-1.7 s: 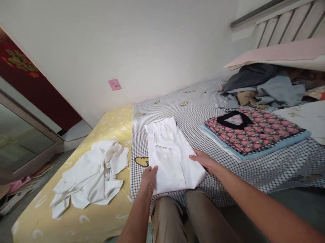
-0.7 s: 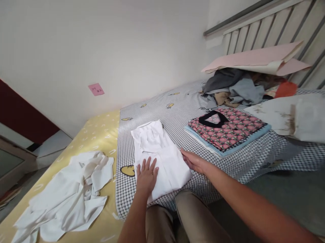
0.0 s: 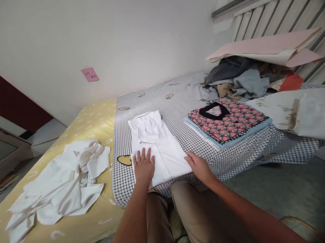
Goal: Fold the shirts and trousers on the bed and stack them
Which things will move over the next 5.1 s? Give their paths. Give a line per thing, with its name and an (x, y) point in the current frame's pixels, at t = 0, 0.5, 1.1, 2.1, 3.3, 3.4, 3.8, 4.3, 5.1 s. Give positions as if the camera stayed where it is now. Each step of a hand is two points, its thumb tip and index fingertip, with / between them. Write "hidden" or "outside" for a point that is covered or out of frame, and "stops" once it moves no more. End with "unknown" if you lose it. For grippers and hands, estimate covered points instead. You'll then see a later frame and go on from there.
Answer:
left hand: (153, 157)/(149, 149) (152, 157)/(149, 149) (154, 157)/(150, 149) (139, 197)/(138, 193) (139, 186)/(138, 198) (139, 185)/(138, 198) (131, 184)/(132, 195) (140, 159)/(141, 151) (129, 174)/(129, 164)
right hand: (185, 158)/(183, 158) (178, 151)/(173, 141) (160, 158)/(155, 149) (161, 155)/(158, 148) unknown

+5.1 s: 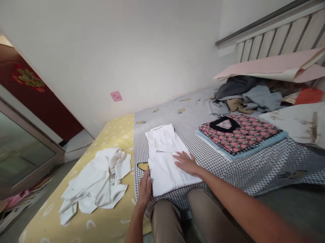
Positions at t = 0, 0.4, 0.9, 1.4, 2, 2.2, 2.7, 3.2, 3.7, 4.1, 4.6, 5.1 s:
white collared shirt with blue label: (168, 159) (169, 159) (171, 158) (169, 157) (168, 152) (170, 164) (174, 190) (167, 163) (168, 163) (165, 162) stops
left hand: (148, 177)/(147, 169) (150, 196)/(149, 180) (155, 194)/(156, 180) (151, 184)/(157, 173) (153, 171)/(158, 166) (155, 182)/(159, 177) (160, 217)/(162, 216) (144, 154)/(150, 156) (145, 157)/(144, 154) (172, 157)/(171, 153) (173, 158)/(171, 153) (172, 160)/(171, 153)
right hand: (175, 162)/(173, 156) (208, 182)/(194, 168) (196, 175)/(188, 169) (192, 165)/(186, 159) (190, 163)/(187, 163) (194, 175)/(193, 175) (209, 194)/(206, 196) (171, 141)/(172, 144) (175, 145)/(174, 141) (179, 141)/(179, 141) (188, 158)/(186, 147) (170, 154)/(166, 151)

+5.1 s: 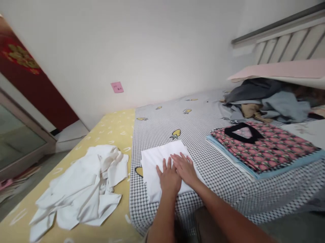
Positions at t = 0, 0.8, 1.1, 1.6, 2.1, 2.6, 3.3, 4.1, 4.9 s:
left hand: (178, 169)/(176, 160) (168, 174)/(167, 165) (158, 177)/(156, 167) (158, 178)/(157, 168) (140, 196)/(139, 193) (158, 196)/(156, 208) (153, 195)/(152, 217) (160, 161)/(156, 153) (158, 157)/(154, 150)
right hand: (175, 161)/(170, 156) (174, 164)/(170, 160) (174, 163)/(170, 159) (166, 173)/(164, 165) (168, 171)/(165, 165) (168, 170)/(164, 164) (168, 171)/(164, 164) (167, 171)/(163, 164) (172, 150)/(174, 144)

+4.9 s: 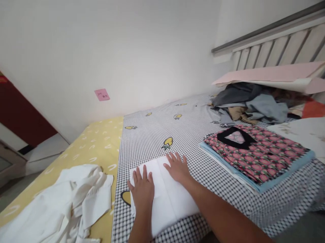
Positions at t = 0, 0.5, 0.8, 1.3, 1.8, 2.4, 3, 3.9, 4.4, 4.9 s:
white collared shirt with blue label: (162, 192) (165, 190) (163, 190) (164, 190) (164, 190) (168, 187) (175, 181) (179, 183) stops
left hand: (149, 174)/(144, 166) (147, 179)/(141, 171) (137, 196)/(131, 185) (132, 212)/(126, 199) (133, 214)/(126, 202) (126, 219)/(124, 207) (127, 217)/(123, 207) (127, 216)/(120, 205) stops
right hand: (164, 164)/(166, 155) (181, 176)/(180, 165) (190, 186)/(187, 172) (218, 218)/(209, 198) (192, 227)/(170, 210) (172, 212)/(155, 203) (172, 185)/(167, 178) (187, 196)/(186, 188) (218, 205)/(216, 200) (169, 189)/(166, 172)

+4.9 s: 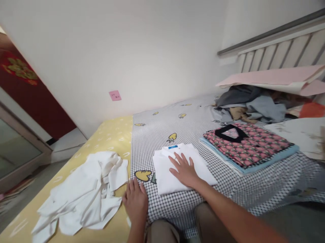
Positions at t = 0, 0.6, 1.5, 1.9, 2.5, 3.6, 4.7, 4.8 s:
left hand: (140, 185)/(135, 178) (154, 169)/(155, 159) (174, 170)/(171, 161) (174, 169)/(171, 161) (175, 166)/(170, 159) (175, 166)/(170, 159) (176, 170)/(172, 162) (176, 170)/(173, 162)
right hand: (172, 168)/(170, 157) (172, 172)/(170, 163) (178, 172)/(176, 159) (204, 180)/(204, 166) (212, 164)/(206, 165) (199, 149)/(197, 164) (188, 162)/(190, 153) (189, 163)/(191, 155)

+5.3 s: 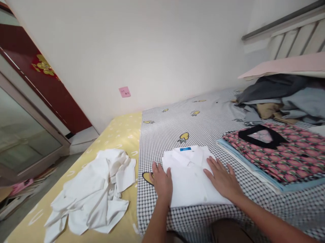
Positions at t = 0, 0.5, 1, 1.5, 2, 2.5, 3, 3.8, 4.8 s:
left hand: (167, 169)/(160, 164) (165, 161)/(166, 162) (164, 160)/(160, 157) (177, 164)/(171, 156) (176, 166)/(170, 158) (172, 172)/(167, 164) (171, 175)/(165, 166) stops

